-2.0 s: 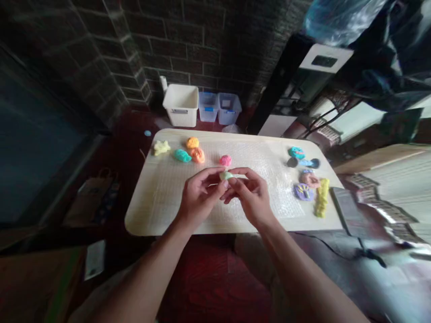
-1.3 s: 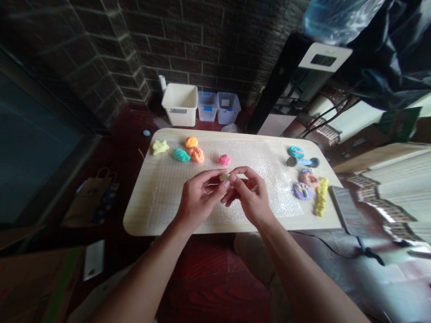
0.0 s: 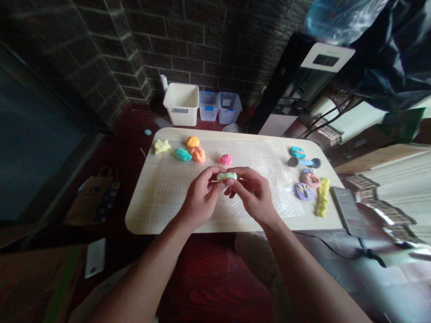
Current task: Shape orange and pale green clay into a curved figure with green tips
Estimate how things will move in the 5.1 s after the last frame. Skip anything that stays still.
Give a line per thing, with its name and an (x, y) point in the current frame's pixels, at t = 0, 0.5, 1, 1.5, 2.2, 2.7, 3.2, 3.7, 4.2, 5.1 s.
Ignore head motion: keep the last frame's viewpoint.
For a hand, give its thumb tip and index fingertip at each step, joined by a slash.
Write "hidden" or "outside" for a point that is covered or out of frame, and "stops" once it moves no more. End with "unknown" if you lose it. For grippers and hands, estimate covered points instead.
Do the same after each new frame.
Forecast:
pale green clay lump: (226, 177) (225, 174) (222, 176) (223, 173) (227, 179) (228, 186) (222, 172) stops
left hand: (229, 181)/(227, 174) (228, 177)/(227, 167) (219, 174)/(222, 166) (228, 179)/(224, 166) (232, 183)/(234, 174) (234, 186)/(238, 178) (225, 173)/(224, 166) (225, 177)/(218, 169) (226, 177)/(223, 171) (229, 179)/(223, 161)
right hand: (227, 181)/(227, 175) (227, 181)/(225, 170) (223, 188)/(227, 168) (228, 180)/(225, 168) (229, 180)/(221, 181) (228, 180)/(226, 189) (229, 179)/(224, 184) (227, 182)/(230, 170) stops

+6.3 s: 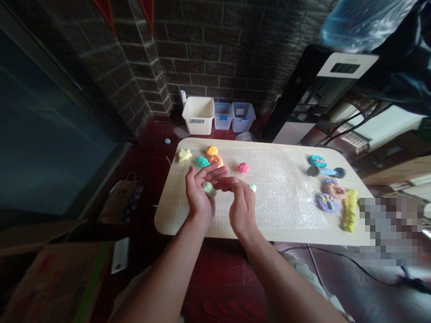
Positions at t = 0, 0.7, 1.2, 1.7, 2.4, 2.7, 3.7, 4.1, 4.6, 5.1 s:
pale green clay lump: (209, 189) (213, 197) (226, 201) (248, 200) (236, 199) hidden hidden (242, 199) (246, 200) (250, 201)
left hand: (194, 165)/(221, 164) (187, 167)/(212, 154) (201, 173)/(225, 161) (236, 182)/(253, 173) (227, 174)/(239, 168) (249, 184)/(257, 176) (226, 173)/(236, 167) (238, 179)/(245, 172) (217, 171)/(230, 162) (248, 183)/(256, 177)
right hand: (235, 176)/(216, 186) (224, 183)/(217, 160) (243, 175)/(227, 159) (270, 166)/(252, 158) (245, 177)/(232, 166) (259, 168)/(241, 164) (242, 184)/(232, 169) (249, 179)/(237, 167) (234, 190)/(225, 170) (265, 170)/(252, 161)

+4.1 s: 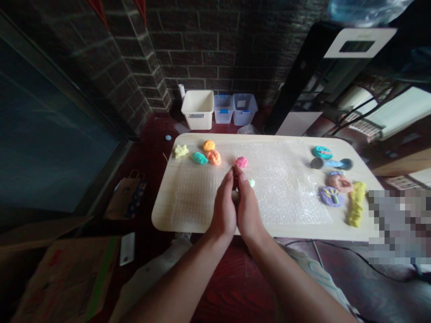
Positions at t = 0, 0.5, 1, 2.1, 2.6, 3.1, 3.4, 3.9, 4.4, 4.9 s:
pale green clay lump: (236, 196) (241, 196) (245, 197) (235, 193) (241, 187) (241, 187) (241, 189) (240, 188) (243, 193) (241, 188)
left hand: (231, 174)/(240, 167) (211, 166)/(224, 157) (241, 179)/(251, 172) (242, 191)/(244, 192) (245, 193)/(250, 188) (245, 192)/(250, 193) (245, 193)/(249, 196) (245, 193)/(246, 202) (248, 196)/(252, 198) (246, 193)/(248, 202)
right hand: (242, 175)/(231, 162) (223, 187)/(217, 166) (261, 164)/(248, 155) (231, 205)/(229, 180) (247, 184)/(238, 175) (244, 188)/(231, 177) (244, 191)/(232, 178) (249, 189)/(232, 178) stops

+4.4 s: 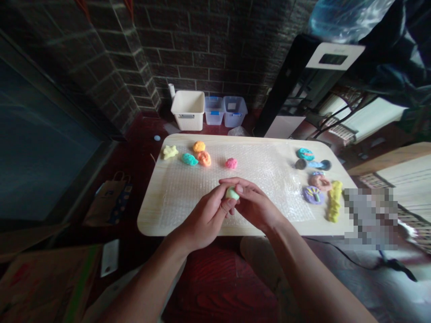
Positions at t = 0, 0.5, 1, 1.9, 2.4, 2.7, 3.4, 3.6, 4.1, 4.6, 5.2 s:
pale green clay lump: (232, 194) (230, 189) (229, 188) (234, 193) (234, 194) (233, 197) (238, 207) (239, 208) (237, 206) (234, 204) (227, 200)
left hand: (236, 196)/(240, 198) (235, 193)/(237, 202) (236, 193)/(239, 199) (239, 199)/(242, 201) (237, 204)/(239, 201) (236, 206)/(238, 203) (239, 209)/(241, 205) (239, 210)/(241, 200) (244, 211)/(242, 195) (243, 210)/(241, 193) (238, 206)/(232, 206)
right hand: (235, 187)/(221, 183) (237, 190)/(222, 180) (233, 191)/(220, 180) (232, 195)/(223, 184) (228, 204)/(223, 186) (228, 202)/(222, 188) (231, 200)/(223, 191) (235, 205)/(223, 192) (235, 198)/(223, 194) (234, 195)/(224, 196) (230, 201)/(223, 204)

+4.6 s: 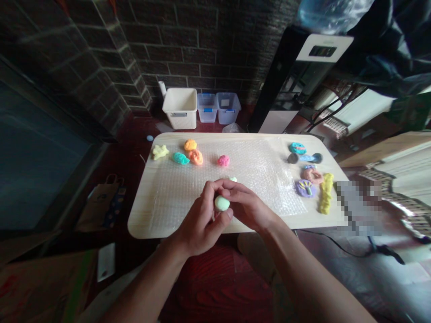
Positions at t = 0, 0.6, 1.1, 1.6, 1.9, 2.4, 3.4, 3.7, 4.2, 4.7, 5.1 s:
pale green clay lump: (222, 203) (215, 199) (219, 198) (221, 200) (219, 196) (222, 194) (227, 192) (227, 191) (229, 198) (227, 193) (224, 191)
left hand: (232, 208)/(230, 191) (226, 204)/(220, 205) (227, 208)/(221, 203) (229, 207)/(224, 202) (226, 199)/(225, 191) (228, 197)/(228, 191) (229, 201)/(234, 189) (228, 199)/(233, 188) (233, 203)/(233, 195) (229, 199)/(235, 187) (230, 198)/(234, 185)
right hand: (221, 193)/(212, 195) (217, 200)/(212, 203) (212, 205)/(211, 204) (214, 211)/(208, 198) (220, 196)/(213, 185) (219, 195)/(212, 198) (218, 196)/(213, 203) (220, 196)/(213, 201) (226, 187)/(221, 199) (216, 201)/(212, 201) (223, 197)/(215, 200)

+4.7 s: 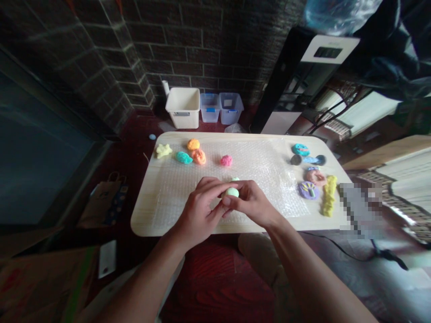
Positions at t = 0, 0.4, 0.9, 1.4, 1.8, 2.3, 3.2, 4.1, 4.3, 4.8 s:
pale green clay lump: (232, 193) (228, 191) (231, 194) (231, 200) (224, 190) (220, 182) (228, 190) stops
left hand: (233, 199)/(239, 187) (235, 198)/(238, 185) (237, 201)/(238, 190) (235, 201)/(244, 191) (233, 197)/(234, 183) (219, 178)/(222, 170) (231, 196)/(236, 184) (234, 197)/(239, 190) (237, 198)/(240, 190) (235, 198)/(238, 176)
right hand: (221, 200)/(216, 201) (227, 196)/(220, 200) (235, 183)/(225, 196) (226, 193)/(228, 199) (229, 187)/(217, 197) (224, 191)/(221, 199) (230, 186)/(225, 203) (228, 191)/(222, 207) (228, 192)/(227, 207) (231, 183)/(224, 195)

